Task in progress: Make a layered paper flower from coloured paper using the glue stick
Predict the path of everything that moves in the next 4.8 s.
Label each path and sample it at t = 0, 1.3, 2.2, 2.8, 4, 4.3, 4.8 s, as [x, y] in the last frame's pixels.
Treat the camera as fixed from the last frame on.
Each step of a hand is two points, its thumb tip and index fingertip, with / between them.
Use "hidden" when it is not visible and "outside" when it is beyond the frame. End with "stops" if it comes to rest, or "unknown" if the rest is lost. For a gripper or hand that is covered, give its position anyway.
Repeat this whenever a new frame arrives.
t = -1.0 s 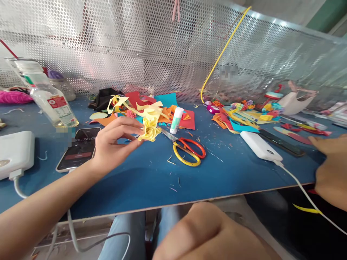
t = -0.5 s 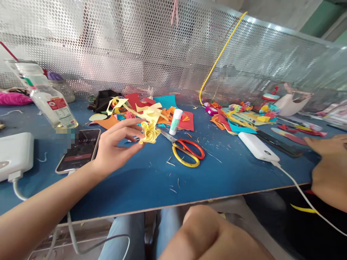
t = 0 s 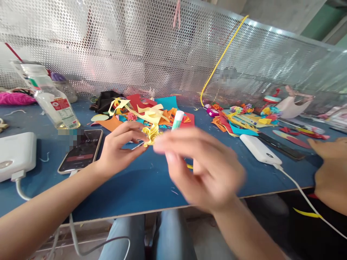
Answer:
yellow folded paper flower: [151, 134] [148, 139] [152, 139] [150, 143] [151, 145] [149, 141] [151, 140]
left hand: [147, 144]/[148, 142] [151, 143]/[148, 143] [150, 141]/[148, 135] [148, 141]/[152, 134] [150, 144]/[148, 144] stops
right hand: [170, 144]/[153, 141] [150, 143]/[149, 144] [153, 139]/[152, 128] [154, 141]/[154, 143] [153, 142]/[152, 145] [154, 144]/[154, 147] [154, 138]/[150, 129]

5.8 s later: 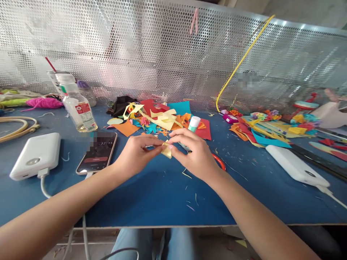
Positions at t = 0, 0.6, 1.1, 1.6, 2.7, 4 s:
yellow folded paper flower: [167, 150] [173, 142] [176, 141] [174, 142] [173, 149] [173, 143]
left hand: [165, 147]/[167, 148] [163, 149]/[165, 149] [163, 149]/[163, 142] [160, 148]/[168, 143] [167, 152]/[165, 148] [166, 151]/[165, 152]
right hand: [171, 144]/[169, 146] [178, 137]/[174, 133] [174, 140]/[169, 130] [172, 145]/[168, 140] [175, 152]/[167, 155] [168, 144]/[165, 144]

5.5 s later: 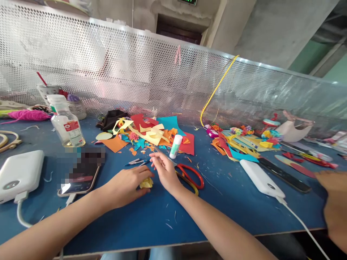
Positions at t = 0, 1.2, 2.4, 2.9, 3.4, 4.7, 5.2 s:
red and orange layered paper flower: hidden [197, 128] [146, 171] [143, 169] [145, 166] [143, 158] [145, 158]
left hand: [147, 187]/[154, 179] [148, 169]/[152, 164] [140, 174]/[142, 170] [136, 170]/[142, 165] [140, 173]/[144, 166] [138, 157]/[134, 155] [141, 159]/[137, 157]
right hand: [153, 158]/[150, 156] [194, 133]/[200, 121] [152, 174]/[142, 169] [144, 167]/[142, 156] [149, 170]/[151, 152] [151, 168]/[151, 151] [148, 168]/[150, 154]

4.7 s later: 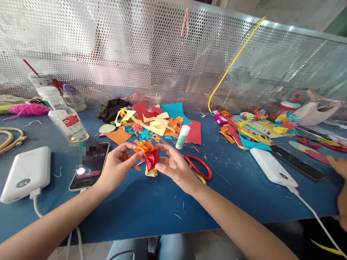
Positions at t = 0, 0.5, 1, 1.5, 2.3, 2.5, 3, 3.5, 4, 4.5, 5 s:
yellow folded paper flower: [151, 172] [151, 172] [151, 172] [151, 172] [151, 172] [154, 176] [159, 177] [157, 173] [153, 175] [153, 179] [152, 175]
red and orange layered paper flower: [149, 154] [150, 154] [153, 157] [152, 157] [164, 146] [163, 146] [159, 150] [158, 153] [156, 158] [156, 162] [157, 162]
left hand: [143, 154]/[138, 151] [146, 156]/[142, 153] [148, 162]/[145, 157] [147, 162]/[144, 156] [149, 165]/[150, 162] [152, 176]/[152, 173] [154, 177]/[157, 177] [153, 169]/[155, 171] [151, 169]/[153, 171] [151, 173]/[151, 175] [150, 170]/[151, 172]
right hand: [157, 165]/[157, 146] [154, 165]/[155, 149] [156, 162]/[155, 151] [155, 166]/[154, 151] [167, 152]/[166, 142] [166, 152]/[165, 141] [163, 156]/[161, 144] [162, 157]/[160, 146] [162, 160]/[160, 149] [162, 162]/[160, 154] [154, 174]/[151, 167]

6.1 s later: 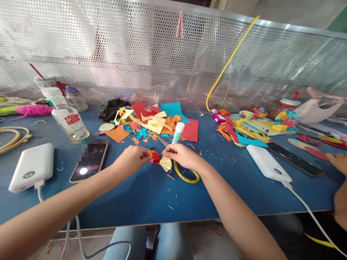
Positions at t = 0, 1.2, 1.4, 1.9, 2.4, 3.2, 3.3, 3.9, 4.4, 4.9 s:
yellow folded paper flower: [166, 163] [159, 169] [159, 169] [154, 169] [156, 165] [156, 166] [155, 166] [156, 165] [151, 163] [150, 167]
red and orange layered paper flower: [154, 157] [152, 158] [153, 158] [153, 156] [152, 154] [152, 153] [152, 153] [153, 152] [150, 147] [149, 151]
left hand: [152, 156]/[150, 160] [152, 158]/[150, 159] [153, 157]/[152, 159] [152, 157]/[155, 155] [154, 156]/[154, 155] [153, 158]/[152, 155] [153, 158]/[153, 155] [150, 155]/[150, 152] [146, 157]/[147, 153] [146, 153]/[146, 147]
right hand: [163, 154]/[163, 156] [158, 161]/[158, 163] [158, 160]/[158, 162] [155, 160]/[154, 163] [158, 157]/[157, 160] [160, 157]/[155, 158] [160, 158]/[155, 158] [162, 157]/[156, 158] [161, 162]/[154, 162] [157, 160]/[153, 160]

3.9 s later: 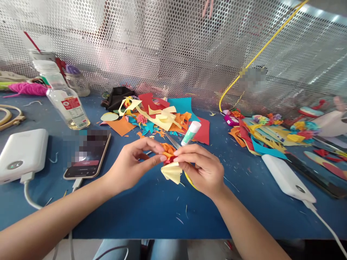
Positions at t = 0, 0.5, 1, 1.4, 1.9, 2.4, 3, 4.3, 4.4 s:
yellow folded paper flower: [172, 172] [166, 169] [165, 173] [166, 181] [166, 178] [168, 175] [162, 175] stops
red and orange layered paper flower: [169, 154] [166, 147] [163, 152] [165, 161] [165, 160] [165, 155] [164, 156] [164, 147] [163, 147]
left hand: [164, 157]/[163, 153] [158, 159]/[162, 155] [158, 153]/[159, 146] [163, 164]/[166, 157] [162, 160]/[165, 150] [162, 156]/[160, 152] [161, 152]/[160, 149] [154, 153]/[162, 152] [154, 153]/[161, 151]
right hand: [178, 161]/[173, 163] [176, 168]/[170, 168] [171, 164]/[167, 164] [170, 171]/[168, 173] [173, 171]/[170, 173] [177, 172]/[172, 175] [172, 178]/[164, 180] [172, 172]/[166, 170] [171, 172]/[166, 171]

